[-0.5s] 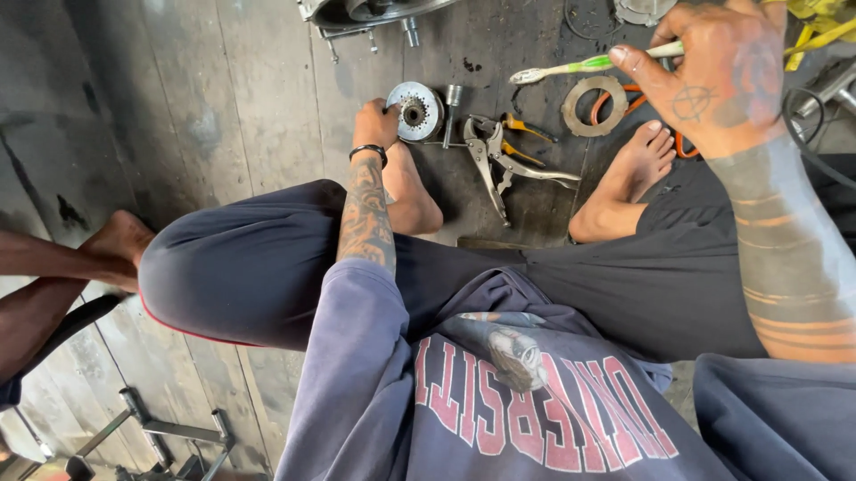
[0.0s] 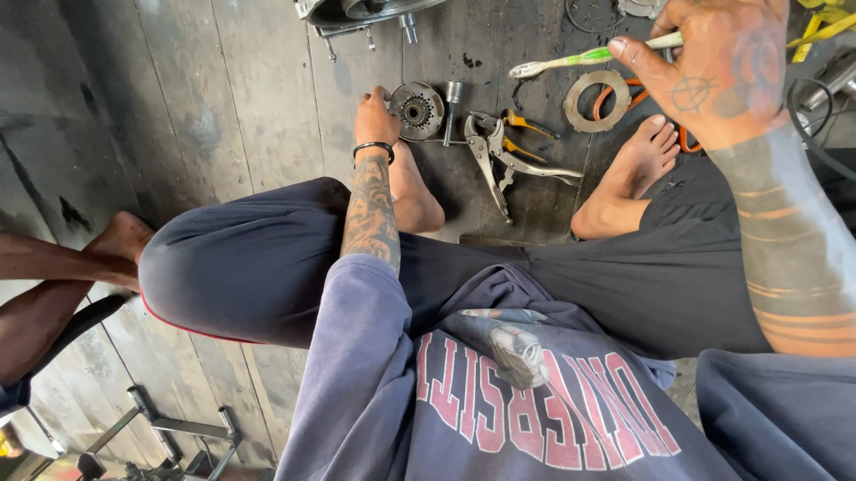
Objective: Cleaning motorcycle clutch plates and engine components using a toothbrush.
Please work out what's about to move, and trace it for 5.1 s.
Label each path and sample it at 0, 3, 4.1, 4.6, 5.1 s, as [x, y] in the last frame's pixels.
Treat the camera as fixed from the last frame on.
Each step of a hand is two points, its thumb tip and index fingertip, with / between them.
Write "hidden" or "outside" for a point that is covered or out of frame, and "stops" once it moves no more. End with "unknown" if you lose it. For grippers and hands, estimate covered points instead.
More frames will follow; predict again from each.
green and white toothbrush: [595, 56] [636, 38] hidden hidden outside
ring-shaped steel clutch plate: [597, 102] [593, 98] hidden [684, 16] [439, 80]
left hand: [388, 119]/[388, 101] [562, 141]/[584, 72] [457, 25]/outside outside [371, 28]/outside
right hand: [616, 48]/[661, 41] [665, 27]/[713, 28] unknown

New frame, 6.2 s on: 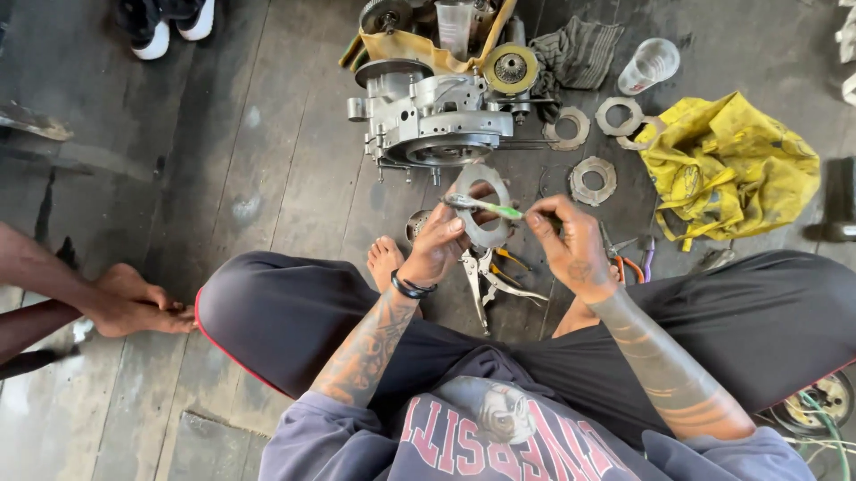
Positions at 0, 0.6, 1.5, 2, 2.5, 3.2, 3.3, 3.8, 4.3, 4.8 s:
green and white toothbrush: [506, 211] [532, 200] [523, 212] [524, 218] [539, 209] [532, 218] [543, 206] [537, 224] [552, 210] [566, 199]
ring-shaped steel clutch plate: [483, 204] [500, 201] [470, 181] [459, 177] [456, 179] [456, 177] [455, 175] [458, 180] [464, 183] [467, 183]
left hand: [459, 225]/[476, 176] [474, 215]/[501, 172] [451, 201]/[462, 146] [447, 196]/[446, 140] [440, 194]/[445, 143] [436, 192]/[439, 142] [435, 194]/[440, 144] [436, 199]/[447, 148] [422, 196]/[467, 152] [420, 188]/[468, 157]
right hand: [535, 211]/[534, 212] [556, 207]/[555, 210] [548, 222]/[551, 224] [550, 226]/[552, 227] [562, 219]/[563, 220] [559, 223]/[562, 221] [566, 217]/[570, 216] [563, 228]/[567, 227] [572, 218]/[578, 216] [587, 212]/[593, 208]

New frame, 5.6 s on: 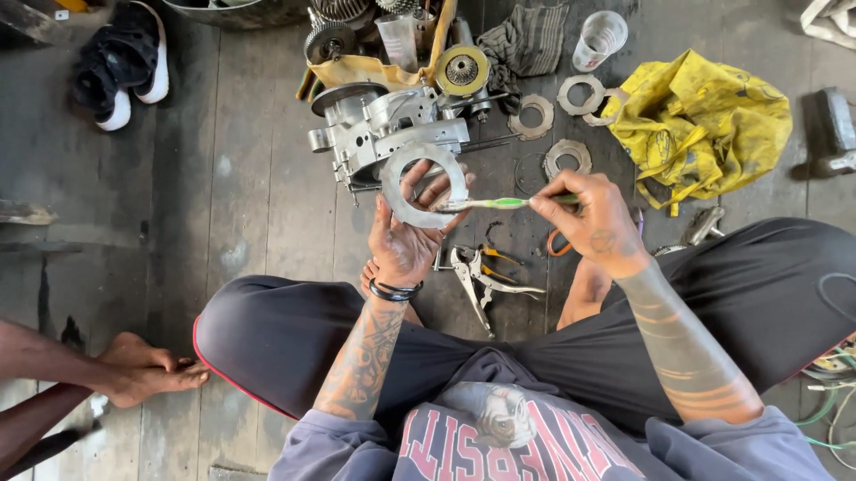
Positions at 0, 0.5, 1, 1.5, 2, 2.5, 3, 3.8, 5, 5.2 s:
green and white toothbrush: [508, 203] [531, 171] [528, 178] [524, 186] [527, 183] [530, 174] [528, 172] [524, 173] [515, 197] [514, 197]
ring-shaped steel clutch plate: [424, 186] [430, 185] [433, 186] [438, 191] [442, 197] [445, 199] [449, 203] [461, 212] [472, 217] [473, 218]
left hand: [373, 193]/[428, 157] [378, 193]/[433, 160] [380, 192]/[440, 161] [385, 195]/[446, 167] [387, 196]/[453, 171] [393, 199]/[457, 172] [398, 202]/[461, 176] [412, 211]/[470, 186] [431, 216]/[484, 194] [433, 219]/[484, 195]
right hand: [539, 196]/[541, 192] [554, 180]/[558, 177] [555, 183]/[558, 180] [553, 185]/[557, 180] [556, 183]/[560, 179] [559, 179]/[564, 176] [554, 176]/[559, 177] [546, 179]/[553, 179] [541, 193]/[551, 189] [539, 195]/[548, 192]

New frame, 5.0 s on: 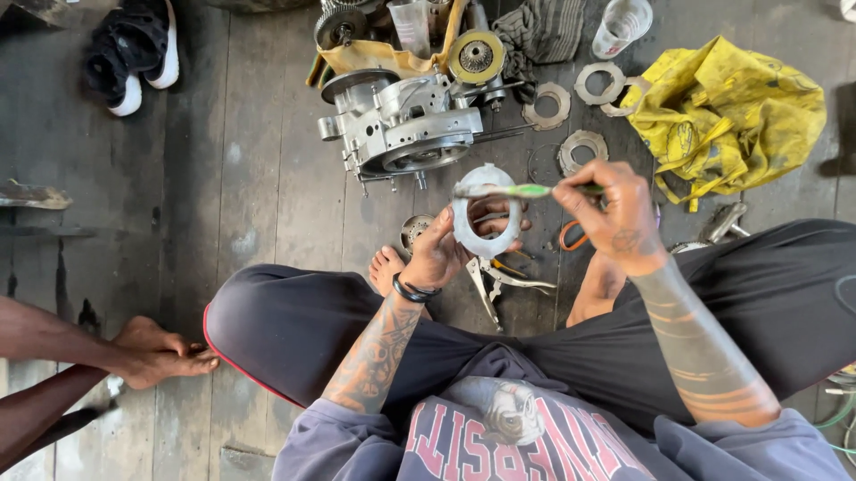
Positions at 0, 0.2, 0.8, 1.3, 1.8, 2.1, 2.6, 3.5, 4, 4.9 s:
green and white toothbrush: [531, 191] [530, 191] [525, 200] [517, 214] [522, 215] [528, 216] [533, 200] [539, 187] [543, 185] [554, 170]
ring-shaped steel clutch plate: [487, 211] [488, 213] [487, 208] [479, 202] [478, 200] [467, 192] [449, 191] [454, 200] [460, 205] [470, 217]
left hand: [444, 210]/[499, 188] [446, 213]/[499, 189] [447, 207]/[498, 184] [440, 201]/[484, 177] [437, 202]/[482, 176] [425, 200]/[472, 170] [405, 213]/[448, 163] [398, 208]/[459, 170] [401, 206]/[476, 178] [410, 213]/[484, 194]
right hand: [559, 188]/[569, 184] [557, 190]/[566, 187] [549, 194]/[555, 191] [542, 205]/[544, 203] [546, 208]/[549, 203] [546, 209]/[550, 203] [554, 195]/[558, 191] [566, 180]/[570, 176] [574, 176]/[578, 174] [578, 169]/[584, 168]

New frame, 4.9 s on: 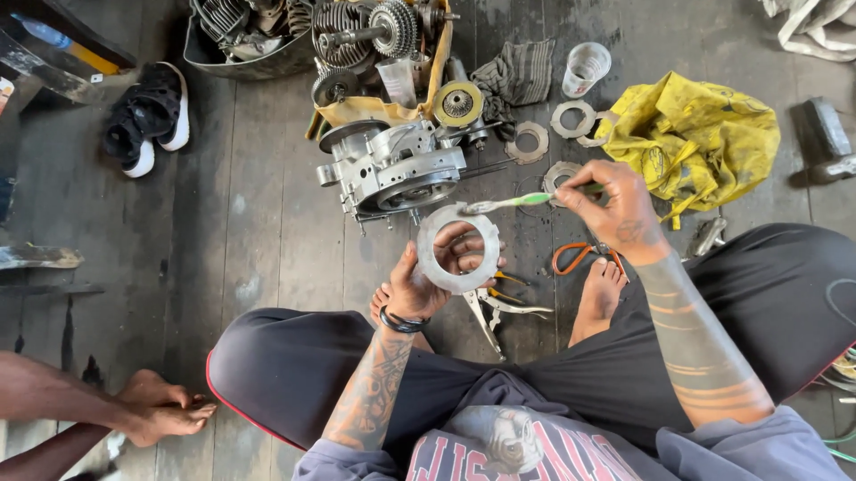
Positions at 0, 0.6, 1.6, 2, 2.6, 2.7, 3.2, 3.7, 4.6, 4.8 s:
green and white toothbrush: [534, 199] [528, 205] [533, 199] [525, 218] [531, 215] [543, 199] [538, 209] [530, 222] [534, 214] [525, 224]
ring-shaped steel clutch plate: [459, 247] [464, 252] [472, 254] [462, 253] [467, 256] [467, 254] [471, 255] [477, 255] [486, 254] [485, 255]
left hand: [401, 247]/[470, 226] [409, 251]/[476, 229] [413, 254]/[478, 229] [416, 253]/[479, 226] [415, 255]/[477, 231] [415, 253]/[478, 229] [427, 258]/[482, 230] [438, 256]/[484, 234] [453, 252]/[495, 234] [453, 251]/[495, 231]

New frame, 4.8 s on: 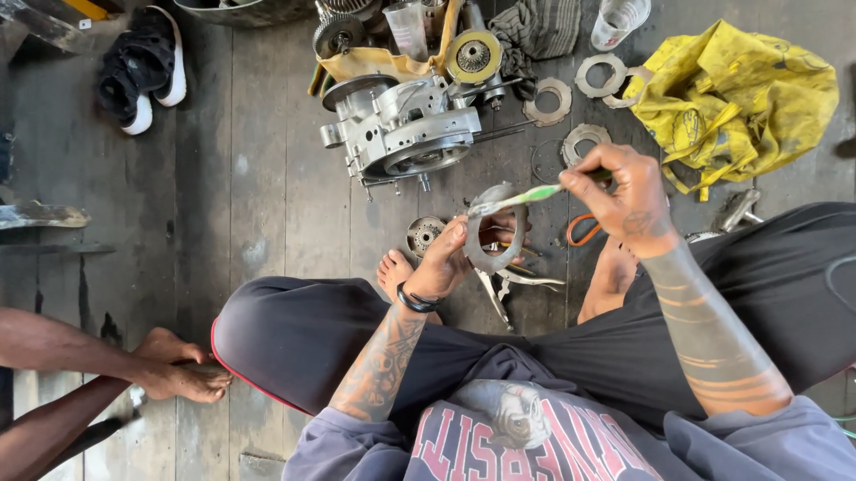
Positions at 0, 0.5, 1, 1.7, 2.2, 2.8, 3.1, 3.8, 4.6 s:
green and white toothbrush: [540, 194] [539, 196] [547, 179] [529, 203] [534, 197] [531, 208] [528, 212] [537, 208] [538, 211]
ring-shaped steel clutch plate: [496, 227] [492, 224] [490, 222] [488, 220] [488, 220] [487, 220] [484, 219] [469, 209] [457, 203]
left hand: [462, 224]/[508, 201] [456, 220]/[501, 201] [449, 214]/[503, 200] [443, 213]/[497, 195] [443, 214]/[497, 202] [443, 212]/[496, 196] [440, 211]/[494, 195] [418, 211]/[476, 185] [400, 205]/[466, 176]
right hand: [564, 171]/[578, 176] [559, 173]/[573, 182] [564, 166]/[580, 172] [552, 174]/[566, 179] [552, 180]/[566, 186] [549, 187]/[561, 188] [548, 190]/[559, 194] [555, 192]/[568, 192] [558, 189]/[575, 189]

